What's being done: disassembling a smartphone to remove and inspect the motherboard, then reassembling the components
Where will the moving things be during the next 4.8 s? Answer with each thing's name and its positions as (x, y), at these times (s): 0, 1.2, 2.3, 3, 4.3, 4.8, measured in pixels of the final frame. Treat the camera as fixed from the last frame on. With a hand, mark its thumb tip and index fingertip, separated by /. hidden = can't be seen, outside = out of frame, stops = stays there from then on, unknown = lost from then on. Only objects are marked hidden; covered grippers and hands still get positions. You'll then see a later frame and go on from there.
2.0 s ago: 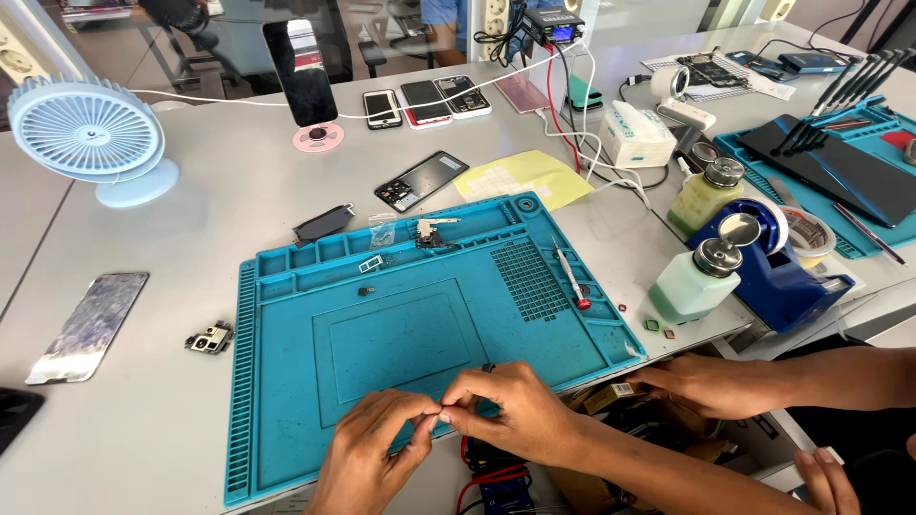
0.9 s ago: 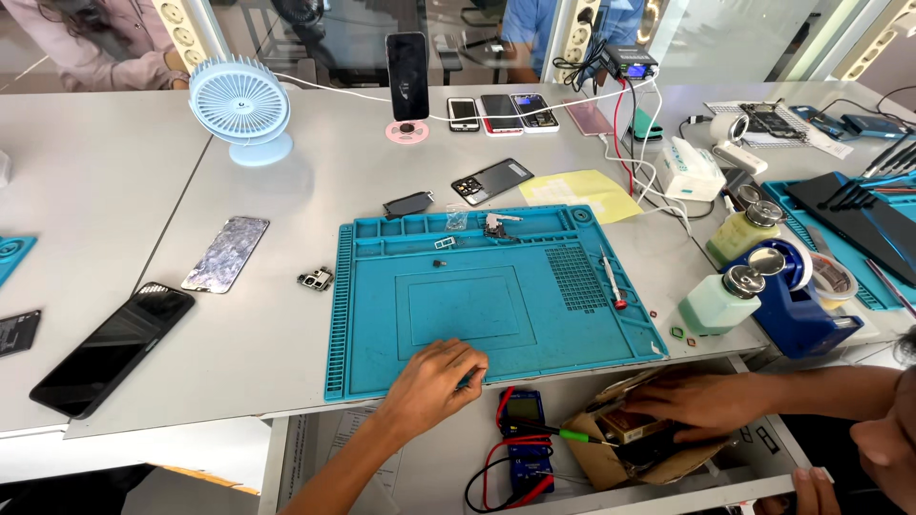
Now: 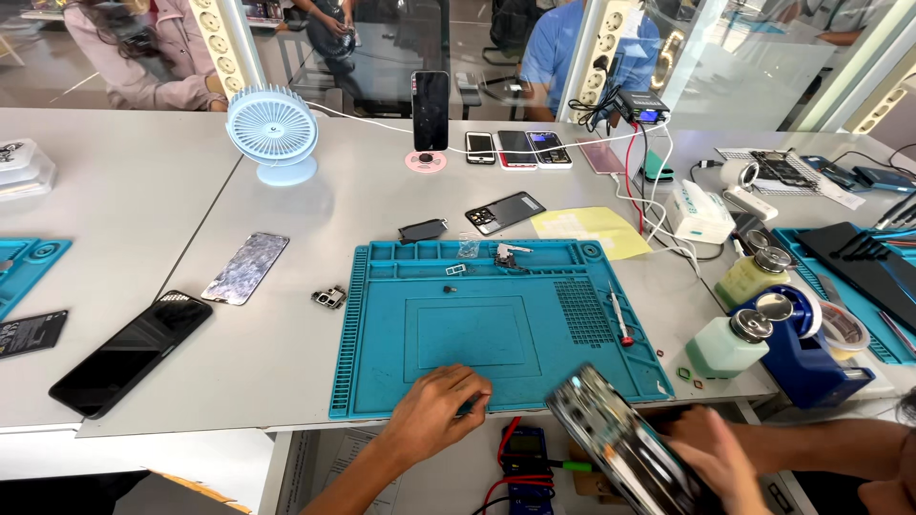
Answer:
opened black smartphone: (630, 446) (527, 367) (493, 349) (491, 367) stops
white desk drawer: (515, 469) (515, 469) (515, 469) (515, 469) (515, 469) (630, 426)
left hand: (480, 400)/(483, 401) (474, 368)/(530, 337) (459, 381)/(466, 312) (451, 369)/(438, 327) (475, 363)/(476, 318) (476, 369)/(484, 334)
right hand: (700, 446)/(681, 420) (517, 395)/(574, 343) (515, 367)/(507, 319) (514, 371)/(506, 325) (511, 356)/(502, 316) (528, 420)/(533, 414)

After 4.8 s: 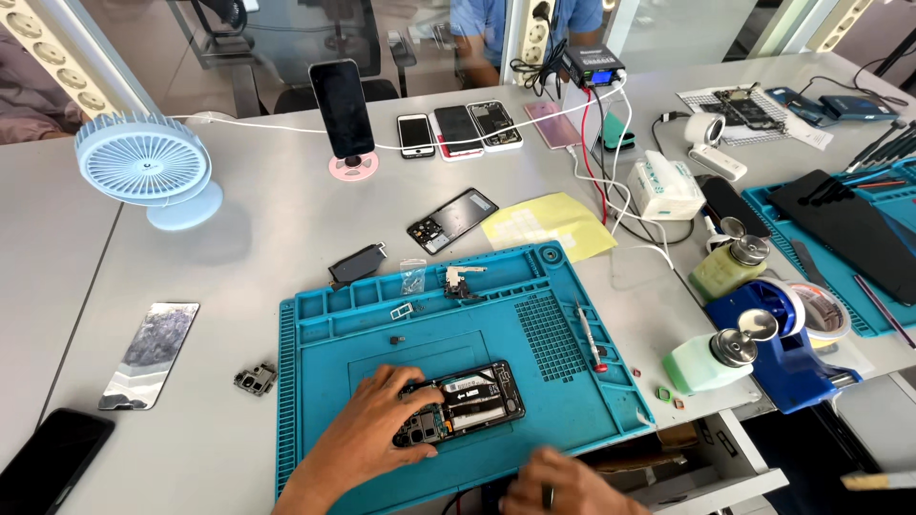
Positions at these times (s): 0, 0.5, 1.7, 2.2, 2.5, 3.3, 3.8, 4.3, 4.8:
opened black smartphone: (458, 405) (458, 403) (447, 377) (447, 326) (428, 337) (441, 314) (418, 315) (437, 324) (438, 327)
phone motherboard with cameras: (421, 419) (424, 418) (417, 368) hidden hidden hidden hidden (437, 283) (438, 288)
white desk drawer: (615, 479) (529, 510) (497, 480) stops
left hand: (437, 449)/(442, 399) (430, 452)/(439, 409) (425, 404)/(389, 323) (378, 290)/(438, 310) (377, 288)/(448, 277) (407, 309)/(418, 265) (430, 305)/(432, 269) (399, 294)/(475, 299) (399, 294)/(472, 299)
right hand: outside/(506, 504) outside (465, 410)/(457, 353) (480, 313)/(425, 327) (462, 325)/(420, 332) (440, 369)/(455, 313) (443, 375)/(436, 326) (445, 380)/(467, 372) (419, 385)/(447, 379)

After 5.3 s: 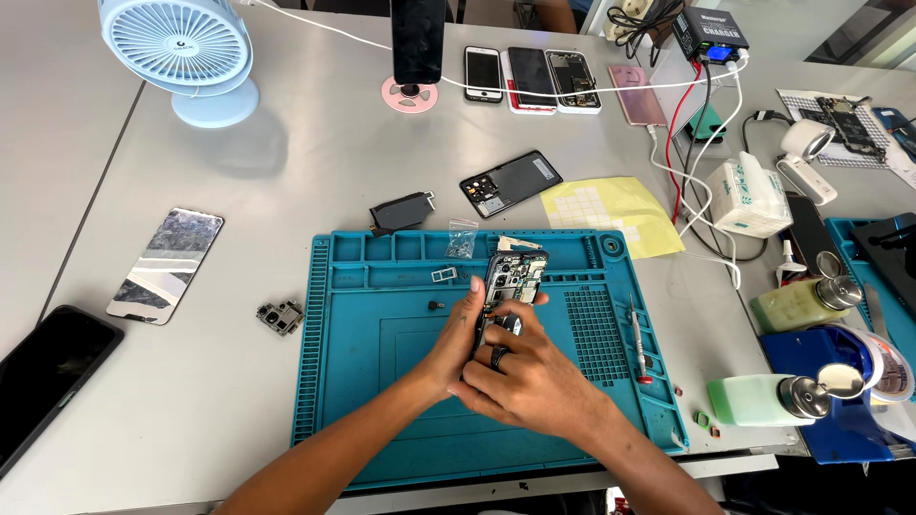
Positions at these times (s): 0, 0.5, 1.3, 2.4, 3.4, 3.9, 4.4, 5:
left hand: (480, 276)/(539, 291) (468, 274)/(533, 296) (474, 282)/(514, 308) (467, 277)/(522, 284) (472, 277)/(473, 282) (479, 276)/(475, 282) (481, 277)/(477, 284) (474, 285)/(536, 293)
right hand: (450, 380)/(475, 378) (464, 372)/(492, 382) (464, 380)/(497, 385) (510, 372)/(536, 399) (513, 367)/(545, 401) (507, 370)/(538, 402) (509, 366)/(536, 395) (491, 384)/(529, 412)

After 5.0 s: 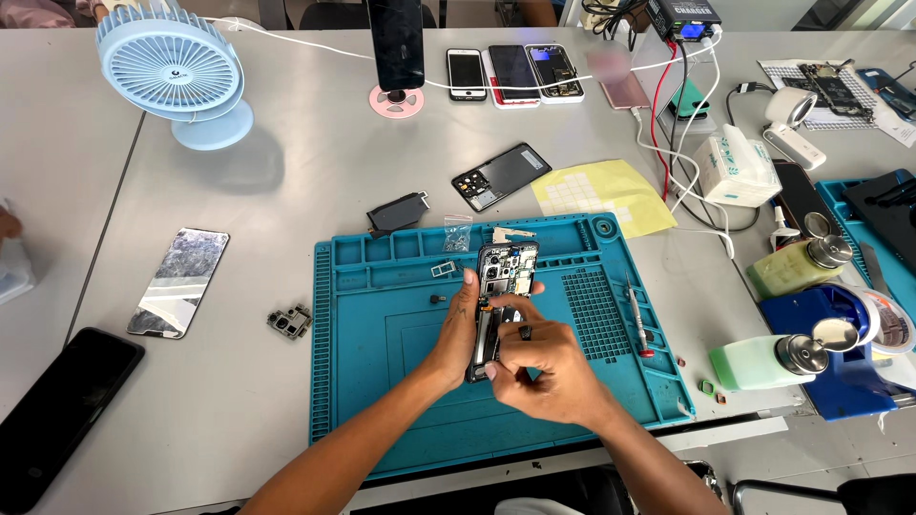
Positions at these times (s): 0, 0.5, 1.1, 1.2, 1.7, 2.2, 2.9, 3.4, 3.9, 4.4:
opened black smartphone: (499, 312) (496, 312) (501, 318) (502, 317) (506, 318) (507, 319) (504, 319) (506, 317) (515, 323) (529, 329)
phone motherboard with cameras: (508, 270) (503, 269) (509, 274) (509, 274) (511, 278) (519, 283) (519, 285) (518, 280) (531, 298) (541, 318)
left hand: (465, 271)/(527, 275) (465, 269)/(524, 277) (491, 269)/(504, 268) (483, 270)/(493, 268) (481, 267)/(512, 280) (500, 274)/(504, 267) (484, 287)/(490, 276) (502, 276)/(509, 247) (510, 311)/(543, 276) (525, 336)/(558, 294)
right hand: (487, 361)/(525, 383) (486, 359)/(524, 379) (520, 329)/(546, 362) (522, 323)/(548, 358) (550, 284)/(547, 259) (546, 291)/(550, 291) (537, 299)/(541, 300) (538, 307)/(544, 305) (557, 302)/(566, 278) (559, 317)/(568, 306)

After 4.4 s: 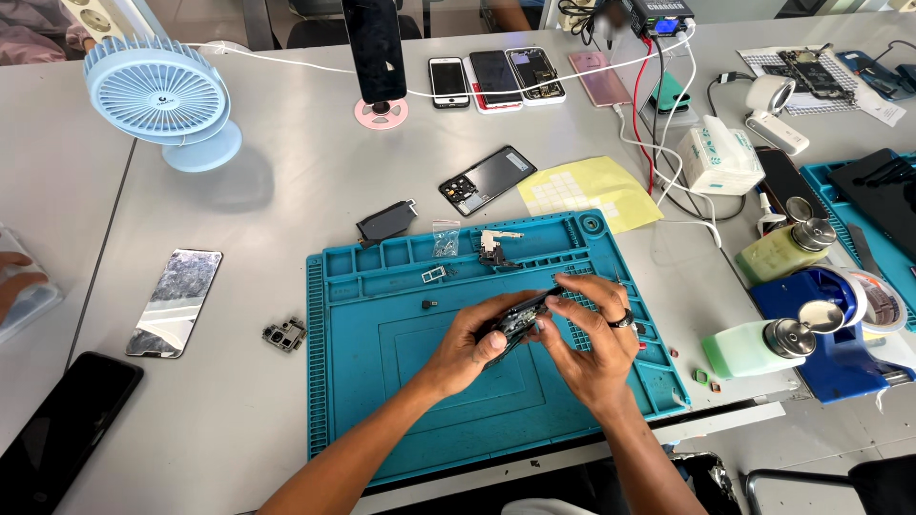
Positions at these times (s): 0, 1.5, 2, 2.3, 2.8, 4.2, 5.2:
opened black smartphone: (512, 328) (477, 383) stops
phone motherboard with cameras: (521, 316) (561, 282) (504, 247) (468, 254) (475, 261) stops
left hand: (505, 334)/(538, 291) (505, 325)/(509, 335) (487, 323)/(490, 305) (461, 265)/(463, 267) (452, 266)/(456, 248) (467, 270)/(469, 251) (458, 273)/(460, 255)
right hand: (539, 314)/(546, 302) (581, 271)/(591, 246) (521, 222)/(518, 212) (485, 244)/(492, 229) (502, 253)/(514, 234) (508, 259)/(504, 261) (509, 257)/(503, 265)

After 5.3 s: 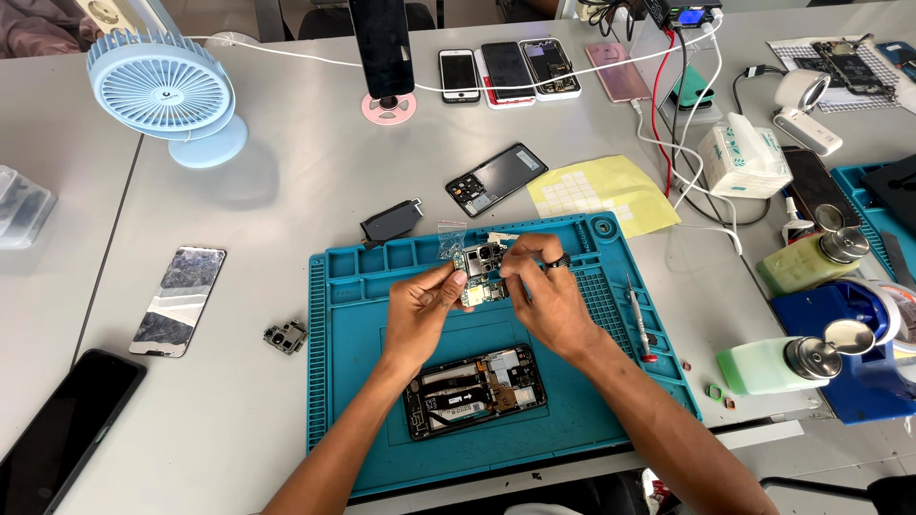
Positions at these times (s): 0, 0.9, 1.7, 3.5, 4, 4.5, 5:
phone motherboard with cameras: (484, 272) (457, 256) (516, 320) outside outside outside (517, 432)
left hand: (460, 279)/(461, 258) (431, 261)/(436, 249) (507, 351)/(491, 309) (432, 399)/(434, 380) (437, 400)/(442, 383) (247, 214)/(242, 198) (153, 81)/(94, 27)
right hand: (513, 268)/(504, 279) (579, 307)/(562, 307) (519, 350)/(517, 321) outside/(608, 514) outside outside (531, 466)/(546, 434)

